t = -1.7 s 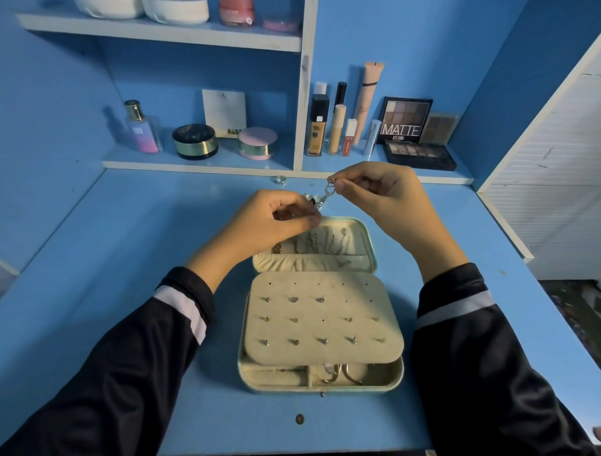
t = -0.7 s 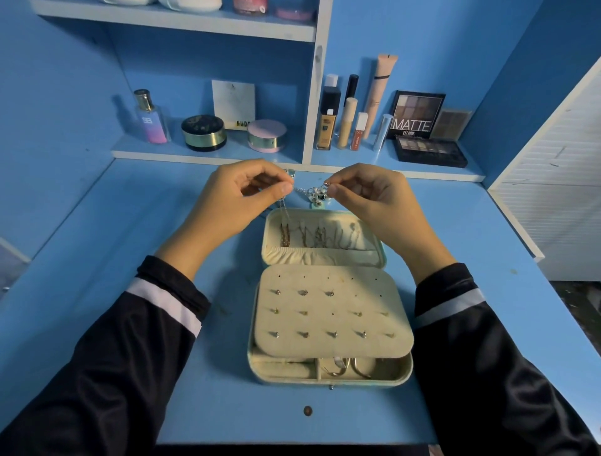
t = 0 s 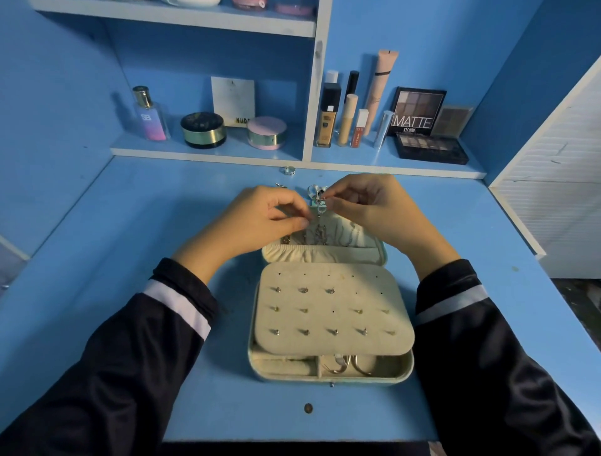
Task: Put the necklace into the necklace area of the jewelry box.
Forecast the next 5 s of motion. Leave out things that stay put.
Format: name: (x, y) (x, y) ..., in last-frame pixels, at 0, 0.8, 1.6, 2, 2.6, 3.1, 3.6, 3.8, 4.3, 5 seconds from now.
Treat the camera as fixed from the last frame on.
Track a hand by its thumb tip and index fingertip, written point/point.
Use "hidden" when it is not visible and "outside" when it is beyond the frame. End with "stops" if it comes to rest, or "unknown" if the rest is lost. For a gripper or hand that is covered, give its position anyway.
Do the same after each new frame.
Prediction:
silver chain necklace with pendant: (316, 212) (305, 234) (305, 237) (309, 237) (315, 237) (310, 241) (312, 242) (311, 241) (318, 234) (318, 234)
left hand: (306, 225)/(311, 219) (290, 234)/(301, 223) (297, 237)/(298, 231) (301, 239)/(304, 244) (302, 239)/(302, 246) (304, 244)/(302, 245) (303, 244)/(311, 246) (301, 243)/(309, 242) (289, 197)/(296, 193) (271, 182)/(277, 181)
right hand: (328, 200)/(325, 201) (311, 230)/(309, 227) (314, 240)/(309, 238) (320, 236)/(315, 234) (327, 237)/(320, 236) (322, 239)/(314, 238) (320, 242)/(314, 242) (320, 239)/(314, 238) (314, 206)/(307, 204) (289, 198)/(278, 197)

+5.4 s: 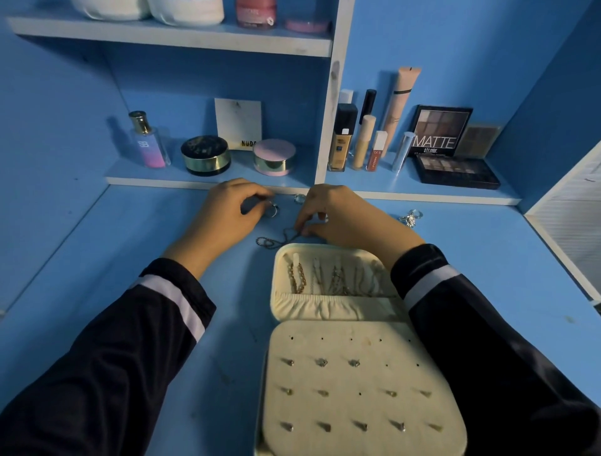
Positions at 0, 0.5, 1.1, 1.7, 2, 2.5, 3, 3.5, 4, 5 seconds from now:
dark beaded necklace: (276, 241) (287, 233) (315, 202) (345, 224) (368, 269) (392, 296) (391, 302) (365, 278) (365, 274) (369, 293)
left hand: (266, 202)/(271, 194) (287, 211)/(290, 208) (304, 216)/(304, 210) (308, 221)/(312, 215) (334, 244)/(339, 239) (378, 256)/(386, 253) (362, 264)/(370, 256) (345, 253)/(347, 250) (346, 251)/(351, 250) (349, 276)/(358, 274)
right hand: (302, 231)/(293, 228) (305, 218)/(302, 221) (334, 189)/(332, 193) (377, 217)/(376, 216) (386, 262)/(385, 265) (366, 290)/(366, 272) (394, 285)/(390, 278) (386, 259)/(375, 259) (382, 255)/(374, 258) (378, 282)/(367, 275)

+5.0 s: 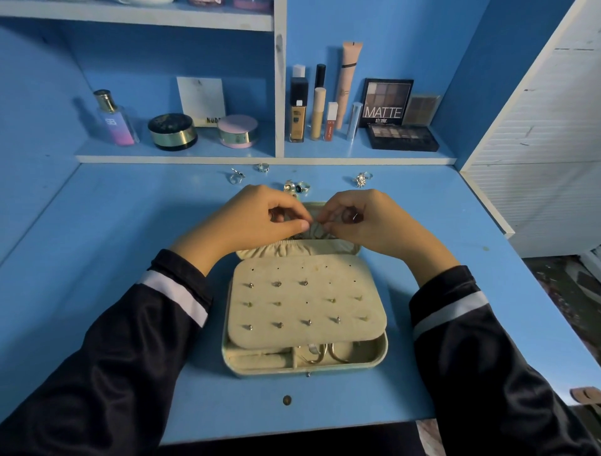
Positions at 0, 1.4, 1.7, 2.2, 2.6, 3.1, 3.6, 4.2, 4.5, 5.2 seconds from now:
left hand: (303, 223)/(311, 221) (300, 229)/(302, 232) (304, 232)/(305, 237) (300, 238)/(302, 237) (290, 237)/(294, 235) (294, 236)/(302, 232) (295, 239)/(300, 240) (275, 227)/(285, 225) (256, 234)/(271, 217) (248, 325)/(248, 247)
right hand: (329, 227)/(319, 222) (329, 229)/(320, 232) (326, 232)/(319, 236) (325, 232)/(315, 234) (323, 232)/(312, 234) (319, 233)/(306, 232) (321, 234)/(307, 235) (335, 225)/(326, 218) (345, 235)/(337, 214) (368, 323)/(358, 262)

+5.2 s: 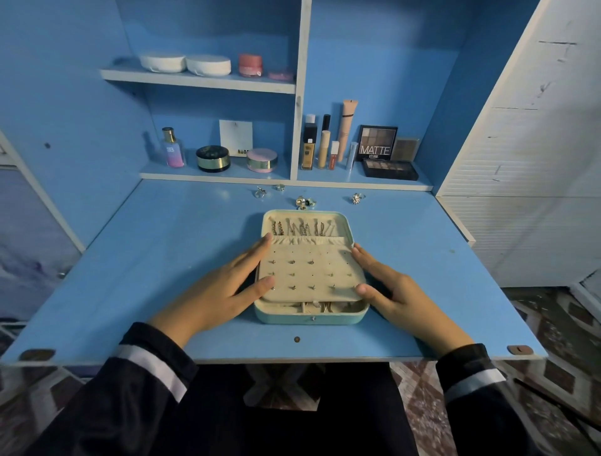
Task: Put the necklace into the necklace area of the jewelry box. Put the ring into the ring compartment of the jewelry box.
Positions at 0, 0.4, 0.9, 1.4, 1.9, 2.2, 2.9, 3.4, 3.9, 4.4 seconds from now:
cream earring panel of jewelry box: (311, 273) (312, 272) (313, 255) (311, 229) (308, 216) (307, 220) (306, 230) stops
left hand: (273, 279)/(273, 233) (275, 298)/(272, 235) (275, 263)/(284, 224) (272, 213)/(275, 175) (268, 202)/(278, 177) (272, 205)/(284, 189) (271, 217)/(281, 203) (279, 207)/(290, 200) (305, 188)/(314, 189) (311, 204)/(316, 201)
right hand: (356, 287)/(351, 250) (354, 298)/(352, 253) (359, 267)/(354, 236) (361, 221)/(363, 191) (351, 202)/(345, 179) (344, 205)/(334, 192) (338, 218)/(330, 208) (343, 213)/(339, 206) (357, 199)/(357, 188) (358, 202)/(355, 192)

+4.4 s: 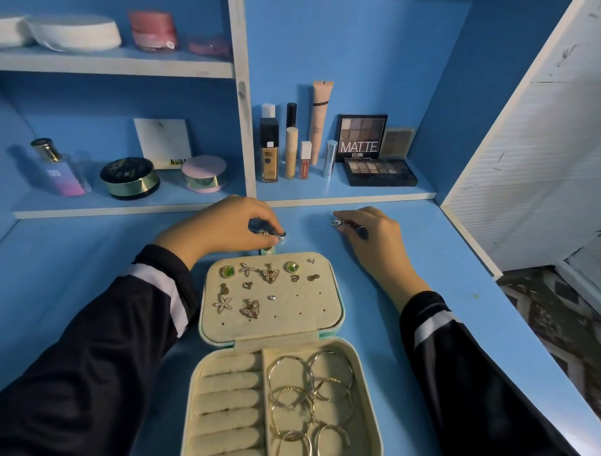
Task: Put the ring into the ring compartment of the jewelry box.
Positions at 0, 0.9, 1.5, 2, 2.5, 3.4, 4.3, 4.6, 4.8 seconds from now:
ring with round black stone: (279, 235) (293, 218) (281, 220) (243, 254) (219, 350) (218, 373) (217, 373) (213, 372) (213, 372)
large ornate silver ring: (337, 223) (334, 224) (336, 224) (316, 246) (318, 287) (306, 308) (298, 313) (272, 346) (257, 359)
left hand: (279, 239)/(285, 233) (290, 220)/(292, 218) (277, 221)/(278, 218) (237, 256)/(239, 253) (215, 348)/(214, 347) (214, 376)/(217, 366) (211, 372)/(220, 363) (203, 363)/(211, 341) (194, 364)/(211, 318)
right hand: (343, 227)/(338, 213) (339, 228)/(336, 216) (341, 228)/(337, 214) (318, 252)/(317, 240) (325, 293)/(322, 278) (309, 317)/(308, 301) (302, 321)/(299, 304) (277, 352)/(272, 335) (267, 363)/(260, 346)

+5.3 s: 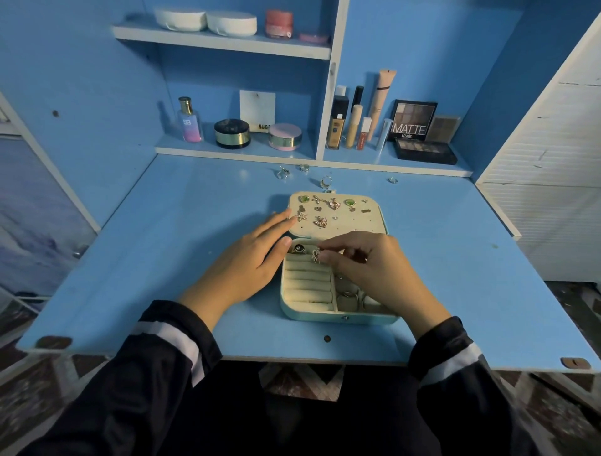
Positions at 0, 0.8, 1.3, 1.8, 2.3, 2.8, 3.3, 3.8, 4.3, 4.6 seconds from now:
left hand: (287, 238)/(296, 214) (288, 238)/(295, 214) (287, 238)/(293, 214) (288, 239)/(296, 214) (293, 188)/(301, 182) (321, 173)/(331, 168) (327, 175)/(332, 173) (322, 170)/(326, 172) (323, 181)/(328, 177) (324, 176)/(329, 171)
right hand: (323, 253)/(319, 245) (319, 262)/(314, 250) (318, 262)/(313, 251) (317, 264)/(312, 252) (380, 202)/(373, 197) (399, 182)/(394, 175) (393, 183)/(386, 177) (391, 185)/(385, 181) (389, 181)/(382, 178) (390, 180)/(383, 177)

